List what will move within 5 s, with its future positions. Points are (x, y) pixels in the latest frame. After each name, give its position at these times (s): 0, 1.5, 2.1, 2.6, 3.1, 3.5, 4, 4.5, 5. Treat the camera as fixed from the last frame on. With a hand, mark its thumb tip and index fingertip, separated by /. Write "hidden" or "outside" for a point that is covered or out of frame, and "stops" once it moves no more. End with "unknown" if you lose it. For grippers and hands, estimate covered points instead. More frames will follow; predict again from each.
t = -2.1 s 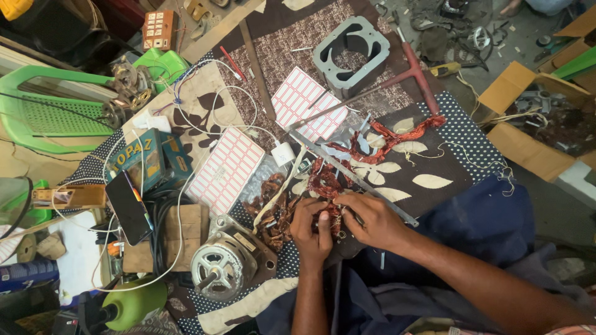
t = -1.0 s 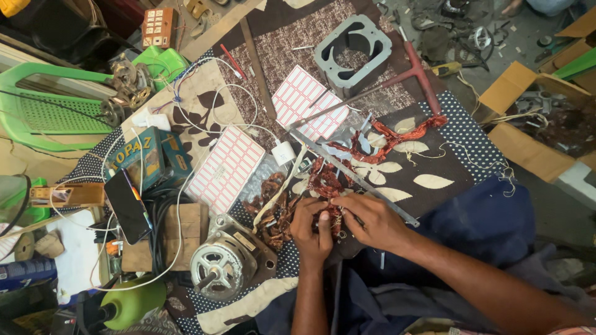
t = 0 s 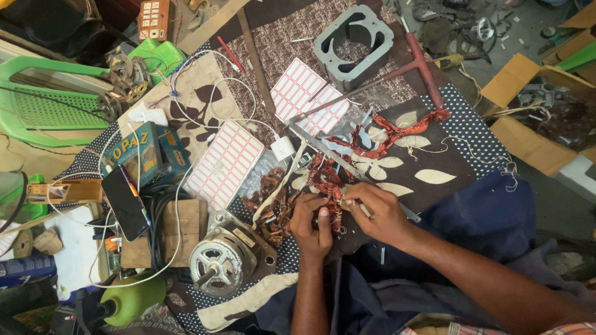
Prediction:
left hand: (322, 206)/(323, 200) (326, 208)/(327, 202) (326, 209)/(327, 202) (324, 210)/(324, 201) (324, 209)/(325, 202) (324, 210)/(325, 202) (323, 209)/(325, 202) (319, 209)/(326, 202) (349, 216)/(332, 202)
right hand: (350, 201)/(348, 194) (349, 208)/(347, 200) (350, 207)/(349, 201) (349, 202)/(348, 195) (351, 203)/(349, 199) (349, 206)/(347, 198) (349, 208)/(345, 201) (350, 211)/(345, 207) (351, 206)/(350, 199)

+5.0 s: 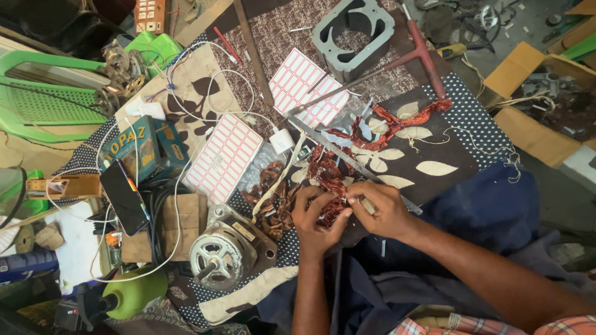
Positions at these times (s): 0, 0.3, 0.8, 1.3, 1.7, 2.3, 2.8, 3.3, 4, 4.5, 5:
left hand: (350, 209)/(332, 195) (345, 205)/(331, 193) (342, 210)/(328, 189) (341, 210)/(329, 187) (335, 207)/(329, 186) (337, 205)/(326, 189) (339, 206)/(327, 192) (339, 209)/(326, 193) (337, 208)/(329, 193) (346, 210)/(333, 195) (342, 214)/(334, 200)
right hand: (351, 199)/(351, 192) (350, 195)/(344, 187) (346, 195)/(339, 182) (344, 199)/(336, 187) (342, 202)/(340, 190) (344, 202)/(342, 194) (344, 197)/(340, 197) (340, 192)/(341, 197) (343, 192)/(344, 198) (352, 200)/(351, 198) (351, 204)/(354, 208)

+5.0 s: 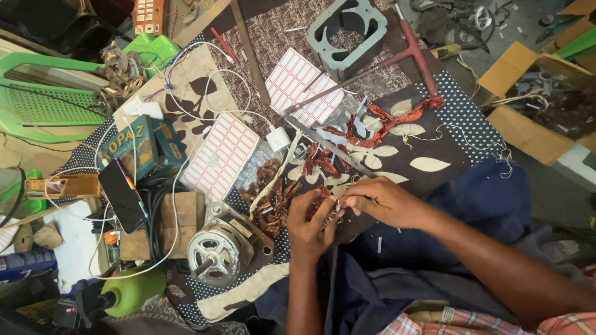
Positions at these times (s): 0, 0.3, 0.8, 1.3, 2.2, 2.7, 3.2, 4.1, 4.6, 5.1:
right hand: (347, 202)/(350, 206) (347, 200)/(347, 216) (346, 206)/(338, 194) (344, 203)/(339, 191) (344, 196)/(346, 192) (348, 199)/(343, 192) (350, 200)/(338, 190) (346, 203)/(343, 194) stops

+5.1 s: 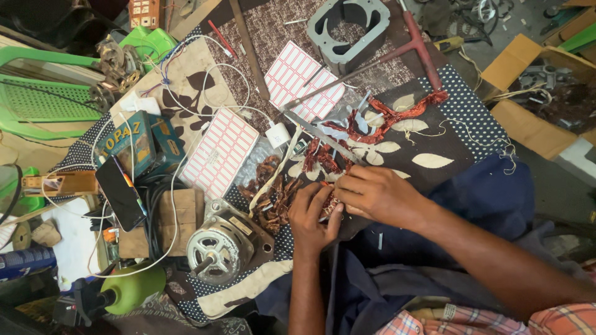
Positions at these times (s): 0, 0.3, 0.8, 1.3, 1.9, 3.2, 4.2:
right hand: (350, 209)/(341, 194) (347, 199)/(340, 190) (352, 205)/(344, 197) (349, 196)/(341, 187) (349, 198)/(341, 189) (345, 200)/(341, 190) (343, 199)/(338, 185)

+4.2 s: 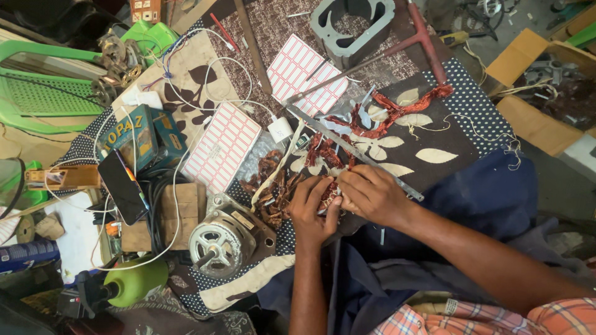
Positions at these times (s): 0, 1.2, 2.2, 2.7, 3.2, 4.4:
copper winding bundle tied with white thread: (329, 196) (339, 200) (341, 203) (338, 199) (330, 198) (331, 197)
left hand: (340, 196)/(329, 179) (348, 208)/(336, 188) (348, 209)/(336, 191) (345, 205)/(332, 187) (337, 202)/(328, 183) (338, 201)/(329, 182)
right hand: (345, 195)/(340, 180) (356, 195)/(354, 189) (360, 197)/(355, 188) (355, 197)/(354, 188) (346, 194)/(341, 185) (346, 194)/(343, 185)

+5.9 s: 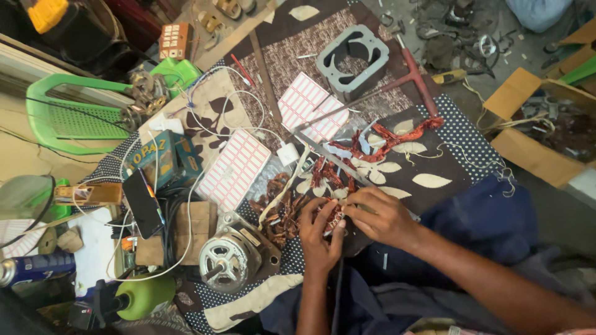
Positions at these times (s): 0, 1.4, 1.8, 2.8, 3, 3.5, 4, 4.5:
right hand: (353, 217)/(345, 207) (349, 206)/(351, 199) (350, 205)/(351, 200) (349, 209)/(346, 201) (350, 208)/(348, 201) (351, 209)/(348, 200) (354, 206)/(351, 200) (352, 211)/(349, 203)

